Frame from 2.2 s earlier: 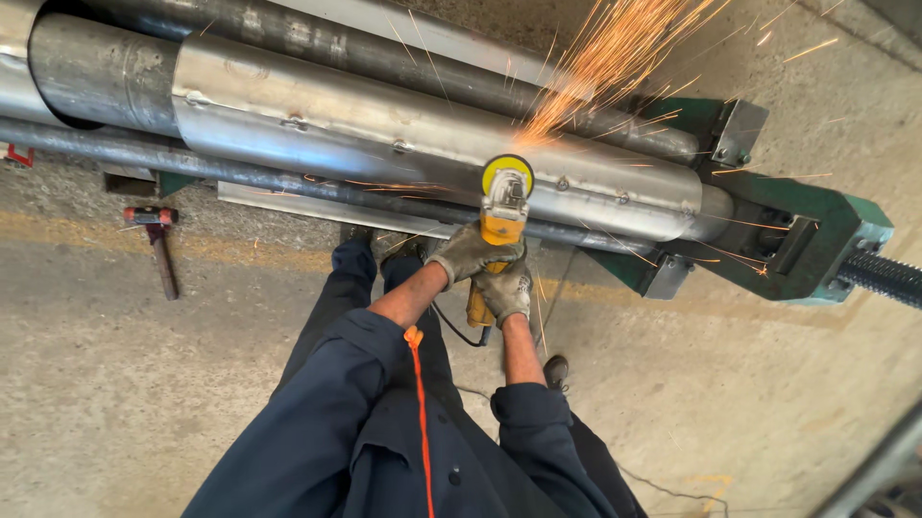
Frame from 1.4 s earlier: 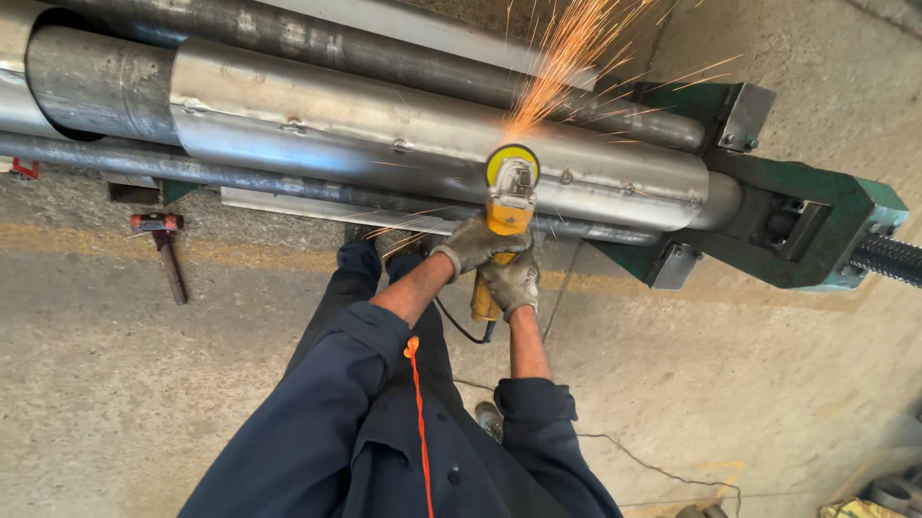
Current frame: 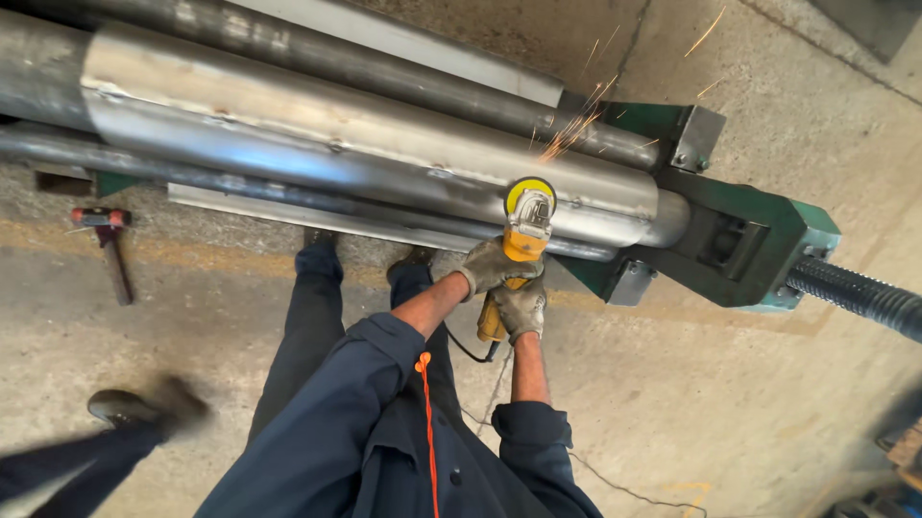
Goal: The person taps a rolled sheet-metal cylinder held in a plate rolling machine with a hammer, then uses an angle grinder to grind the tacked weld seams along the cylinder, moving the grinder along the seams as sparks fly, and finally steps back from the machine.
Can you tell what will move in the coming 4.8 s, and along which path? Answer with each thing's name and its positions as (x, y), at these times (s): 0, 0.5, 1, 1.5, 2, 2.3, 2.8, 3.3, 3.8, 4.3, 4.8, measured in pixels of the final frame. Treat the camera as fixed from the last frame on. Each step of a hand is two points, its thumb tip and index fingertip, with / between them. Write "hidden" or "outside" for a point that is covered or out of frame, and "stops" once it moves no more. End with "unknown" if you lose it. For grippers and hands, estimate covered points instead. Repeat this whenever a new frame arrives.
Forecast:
yellow angle grinder: (521, 250) (526, 239) (526, 237) (523, 239) (519, 236) (519, 238) (517, 256) (519, 251) (518, 240) (522, 239) (583, 260)
left hand: (535, 271)/(533, 253) (540, 260)/(535, 246) (540, 258)/(539, 244) (540, 260)/(535, 246) (539, 255)/(534, 241) (539, 259)/(535, 243) (531, 276)/(528, 258) (535, 272)/(533, 257) (535, 261)/(533, 249) (541, 260)/(536, 247) (597, 283)/(595, 264)
right hand: (492, 278)/(522, 256) (497, 272)/(529, 243) (494, 267)/(521, 242) (497, 272)/(516, 247) (494, 268)/(522, 236) (493, 271)/(520, 243) (485, 284)/(514, 262) (491, 281)/(523, 256) (490, 271)/(527, 242) (494, 270)/(521, 243) (551, 283)/(588, 261)

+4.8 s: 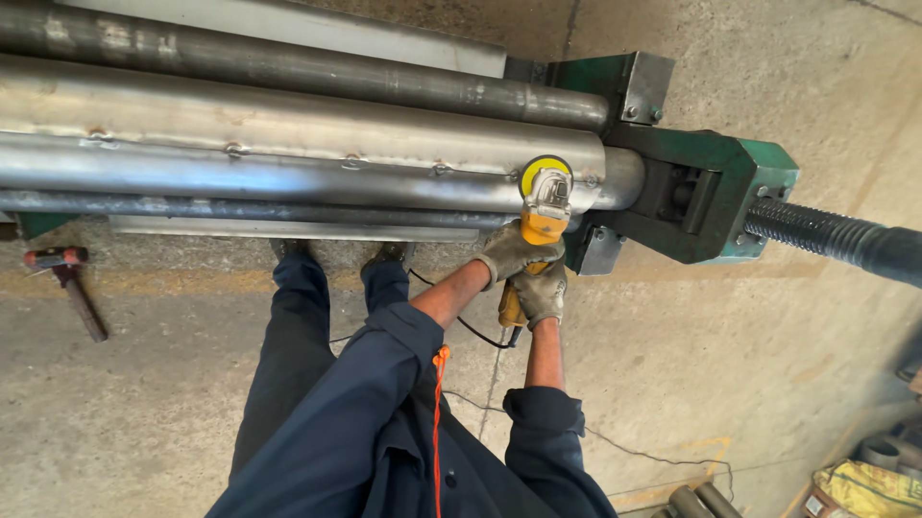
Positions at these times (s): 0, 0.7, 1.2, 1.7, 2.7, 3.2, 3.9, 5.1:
yellow angle grinder: (540, 233) (530, 227) (520, 225) (530, 229) (523, 236) (527, 226) (522, 225) (521, 220)
left hand: (556, 255)/(554, 236) (550, 248)/(544, 229) (544, 243)/(538, 226) (547, 249)/(540, 233) (540, 256)/(535, 238) (544, 246)/(542, 230) stops
right hand: (510, 263)/(546, 234) (500, 260)/(532, 234) (496, 260)/(527, 226) (501, 261)/(532, 235) (491, 265)/(527, 240) (497, 259)/(526, 236) stops

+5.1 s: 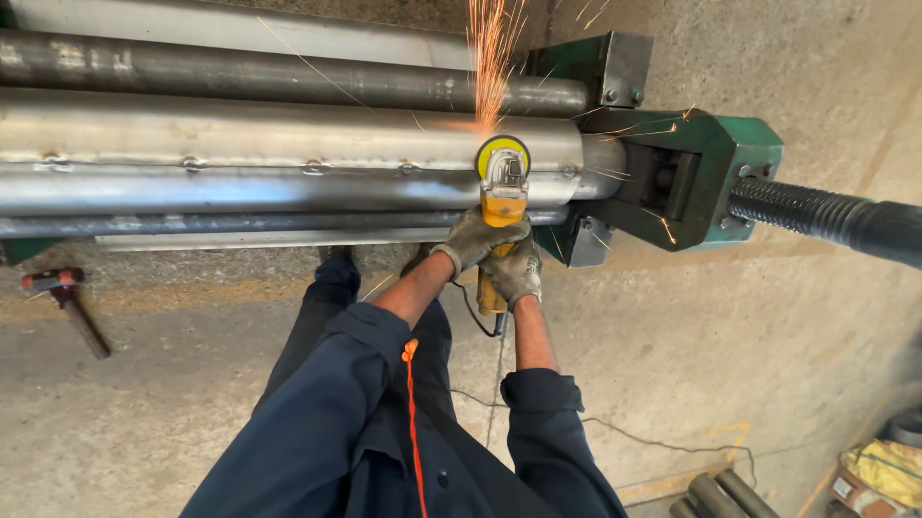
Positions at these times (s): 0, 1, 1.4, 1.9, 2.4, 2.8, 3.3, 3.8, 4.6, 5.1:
yellow angle grinder: (501, 216) (582, 223) (583, 221) (580, 222) (580, 222) (575, 220) (580, 212) (570, 223) (569, 233) (583, 225)
left hand: (525, 234)/(523, 218) (607, 240)/(598, 219) (604, 239)/(597, 221) (604, 239)/(597, 222) (605, 239)/(599, 224) (602, 236)/(594, 221) (602, 227)/(594, 213) (594, 241)/(587, 225) (590, 252)/(585, 235) (603, 242)/(592, 221)
right hand: (481, 253)/(509, 225) (553, 255)/(588, 222) (553, 255)/(583, 224) (549, 255)/(579, 226) (549, 257)/(586, 222) (548, 252)/(573, 223) (551, 245)/(577, 215) (545, 255)/(572, 230) (544, 263)/(573, 240) (550, 258)/(583, 232)

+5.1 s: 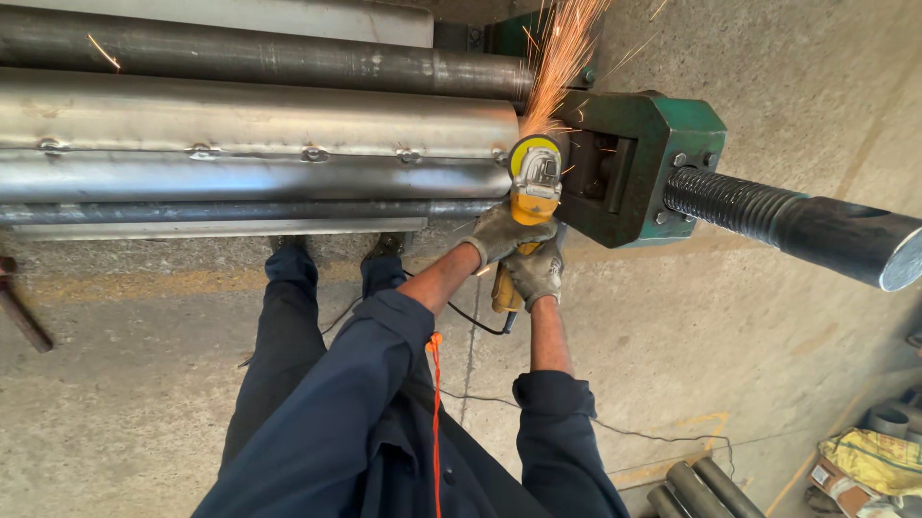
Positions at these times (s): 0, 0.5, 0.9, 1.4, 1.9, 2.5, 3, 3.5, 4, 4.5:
yellow angle grinder: (532, 214) (527, 205) (499, 207) (483, 210) (479, 211) (523, 215) (519, 227) (516, 226) (504, 244) (416, 269)
left hand: (550, 233)/(542, 210) (550, 223)/(547, 209) (517, 224)/(516, 209) (502, 226)/(500, 213) (498, 226)/(496, 212) (542, 231)/(537, 215) (540, 246)/(537, 229) (535, 248)/(536, 232) (523, 268)/(521, 250) (426, 301)/(436, 276)
right hand: (496, 250)/(533, 222) (502, 244)/(529, 210) (472, 246)/(505, 216) (459, 251)/(489, 223) (455, 251)/(482, 225) (493, 247)/(521, 215) (496, 261)/(523, 238) (492, 260)/(511, 238) (477, 277)/(502, 259) (384, 370)/(425, 322)

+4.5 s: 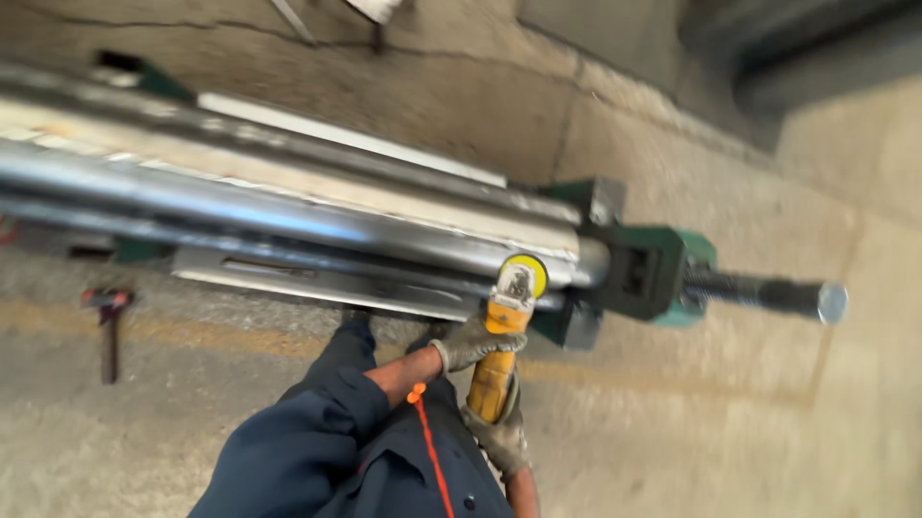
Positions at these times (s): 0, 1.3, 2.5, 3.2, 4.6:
yellow angle grinder: (504, 325) (400, 410) (387, 483) (373, 469) (427, 420)
left hand: (518, 343)/(520, 331) (406, 429)/(421, 389) (389, 517)/(404, 479) (369, 496)/(384, 474) (237, 446)/(254, 402)
right hand: (464, 409)/(498, 377) outside/(414, 440) outside/(407, 498) (340, 514)/(366, 479) (410, 419)/(419, 432)

